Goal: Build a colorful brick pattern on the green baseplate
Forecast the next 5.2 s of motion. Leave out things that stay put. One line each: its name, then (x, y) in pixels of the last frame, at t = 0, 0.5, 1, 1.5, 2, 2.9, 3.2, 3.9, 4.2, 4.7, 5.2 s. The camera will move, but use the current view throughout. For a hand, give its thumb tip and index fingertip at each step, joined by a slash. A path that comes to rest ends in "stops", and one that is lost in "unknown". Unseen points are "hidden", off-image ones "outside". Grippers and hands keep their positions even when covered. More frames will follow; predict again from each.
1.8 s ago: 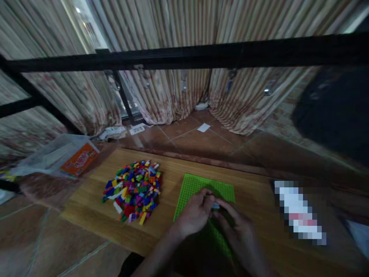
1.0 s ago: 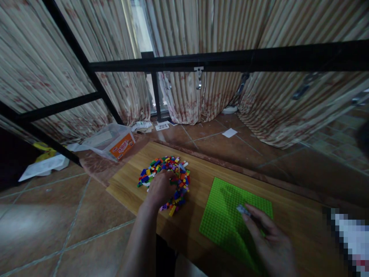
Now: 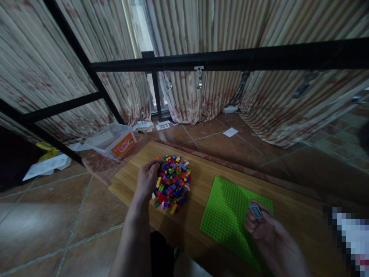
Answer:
gray brick: (255, 211) (249, 207) (245, 206) (247, 205) (255, 221) (217, 208) (208, 206) (244, 214) (260, 218) (289, 225) (290, 225)
dark green brick: hidden hidden hidden (168, 181) (221, 197) (210, 189) hidden hidden hidden (230, 201) (228, 199)
small yellow brick: hidden hidden hidden hidden (239, 207) (230, 195) (199, 197) (194, 192) stops
left hand: (161, 164)/(164, 166) (157, 175)/(153, 180) (157, 191)/(163, 186) (179, 186)/(178, 184) (237, 203)/(237, 202) (222, 186)/(220, 186) (198, 175)/(196, 179) (224, 198)/(226, 195) (236, 210)/(241, 207) (228, 205)/(236, 193) (223, 201)/(232, 196)
right hand: (263, 212)/(254, 203) (256, 209)/(249, 205) (250, 207)/(245, 204) (253, 206)/(247, 204) (247, 202)/(238, 203) (229, 199)/(227, 196) (200, 202)/(196, 194) (234, 209)/(229, 204) (246, 220)/(239, 213) (277, 223)/(274, 218) (251, 213)/(244, 204)

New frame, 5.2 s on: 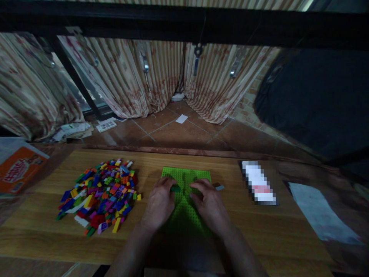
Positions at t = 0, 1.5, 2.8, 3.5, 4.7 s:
left hand: (170, 192)/(178, 184) (177, 190)/(182, 183) (172, 201)/(170, 177) (172, 201)/(171, 179) (171, 202)/(177, 186)
right hand: (194, 193)/(188, 187) (187, 189)/(185, 182) (181, 189)/(180, 187) stops

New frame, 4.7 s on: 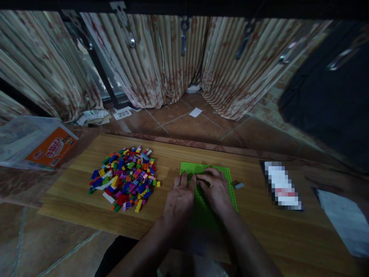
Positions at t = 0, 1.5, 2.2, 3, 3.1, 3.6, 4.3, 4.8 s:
gray brick: (239, 185) (240, 183) (244, 176) (196, 188) (191, 189) (163, 196) hidden hidden
lime green brick: hidden (212, 182) (212, 182) (182, 189) (171, 192) (152, 192) stops
left hand: (188, 192)/(194, 177) (197, 184)/(201, 173) (197, 185)/(201, 175) (136, 159)/(137, 152) (131, 159)/(132, 153) (74, 162)/(80, 158) (55, 168)/(60, 166) (59, 167)/(64, 164)
right hand: (200, 180)/(195, 178) (239, 187)/(232, 177) (247, 173)/(237, 168) (184, 192)/(184, 189) (172, 195)/(171, 191) (154, 191)/(152, 188) (152, 170)/(150, 167) (150, 166)/(146, 170)

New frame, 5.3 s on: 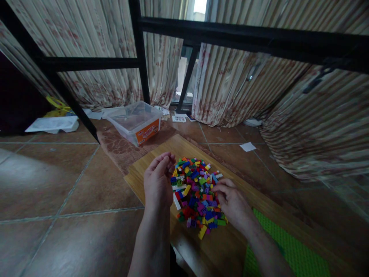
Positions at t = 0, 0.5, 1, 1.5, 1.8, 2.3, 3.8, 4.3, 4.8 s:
small orange brick: hidden hidden hidden hidden hidden hidden (199, 183) (295, 245) (290, 249)
small lime green brick: (202, 181) (201, 180) (208, 184) hidden hidden hidden (209, 188) hidden hidden
left hand: (172, 157)/(170, 155) (167, 156)/(165, 155) (166, 157)/(164, 156) (154, 157)/(152, 157) (151, 157)/(149, 157) (148, 158)/(146, 157) (186, 158)/(184, 158) (280, 228)/(279, 225) (276, 244)/(281, 239)
right hand: (219, 191)/(209, 193) (206, 183)/(200, 180) (210, 187)/(207, 184) (200, 177)/(194, 168) (202, 180)/(197, 182) (165, 175)/(166, 174) (201, 187)/(197, 184) (297, 249)/(290, 243) (292, 253)/(280, 245)

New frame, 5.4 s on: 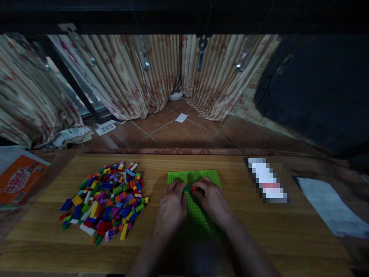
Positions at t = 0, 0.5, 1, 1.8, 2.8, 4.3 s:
left hand: (183, 195)/(187, 185) (183, 201)/(191, 186) (183, 203)/(190, 187) (184, 193)/(190, 185) (184, 191)/(189, 191) (185, 189)/(187, 178)
right hand: (194, 191)/(190, 190) (194, 189)/(190, 190) (194, 188)/(189, 189) (195, 191)/(193, 184) (195, 188)/(193, 188) (198, 177)/(195, 179)

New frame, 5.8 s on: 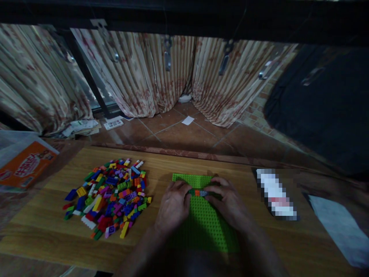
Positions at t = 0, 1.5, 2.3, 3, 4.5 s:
left hand: (189, 194)/(194, 189) (194, 205)/(201, 193) (194, 202)/(199, 186) (183, 192)/(189, 189) (191, 201)/(195, 199)

